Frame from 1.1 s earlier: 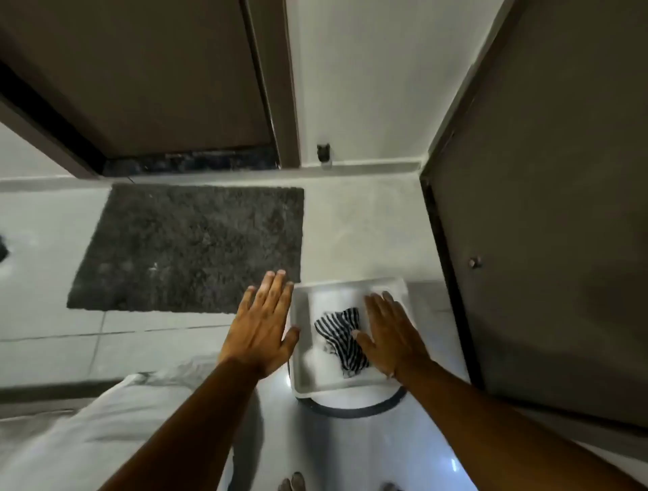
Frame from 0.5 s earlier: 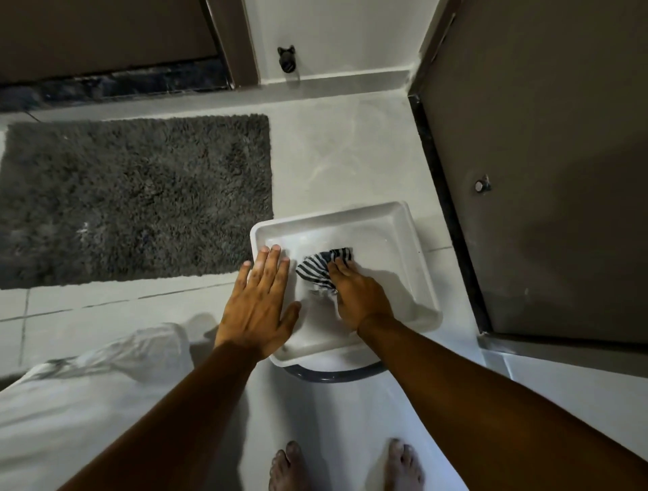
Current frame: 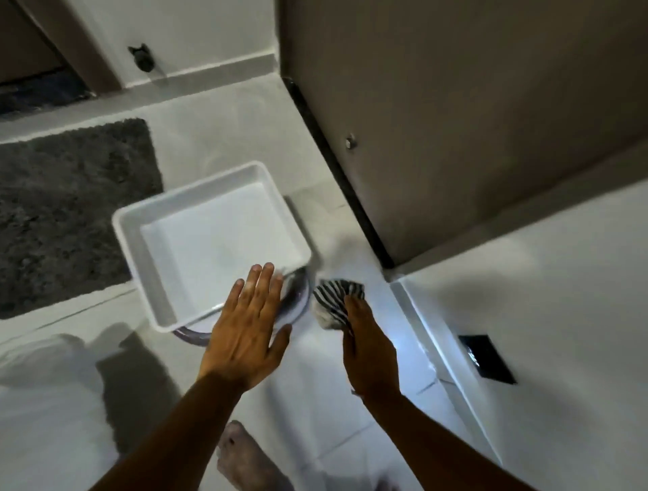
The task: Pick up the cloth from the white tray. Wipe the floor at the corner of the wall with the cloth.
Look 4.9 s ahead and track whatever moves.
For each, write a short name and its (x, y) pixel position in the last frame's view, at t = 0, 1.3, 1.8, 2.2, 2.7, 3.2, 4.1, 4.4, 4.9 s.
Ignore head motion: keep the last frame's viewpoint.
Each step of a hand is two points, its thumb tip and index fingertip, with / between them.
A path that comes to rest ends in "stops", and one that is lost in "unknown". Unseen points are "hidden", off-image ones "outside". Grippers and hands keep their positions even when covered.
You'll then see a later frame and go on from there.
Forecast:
black and white striped cloth: (338, 302) (410, 349) (406, 339) (406, 338) (394, 317) (392, 315) (419, 359) (426, 370) (414, 355)
left hand: (288, 322)/(277, 275) (360, 370)/(349, 334) (357, 362)/(345, 326) (355, 361)/(343, 324) (356, 361)/(341, 326) (359, 364)/(345, 327) (370, 375)/(356, 336) (368, 375)/(355, 335) (377, 380)/(360, 340)
right hand: (346, 329)/(350, 296) (413, 370)/(412, 347) (405, 360)/(406, 341) (406, 359)/(407, 340) (400, 333)/(396, 317) (397, 334)/(398, 316) (409, 372)/(414, 353) (416, 391)/(420, 367) (420, 371)/(413, 354)

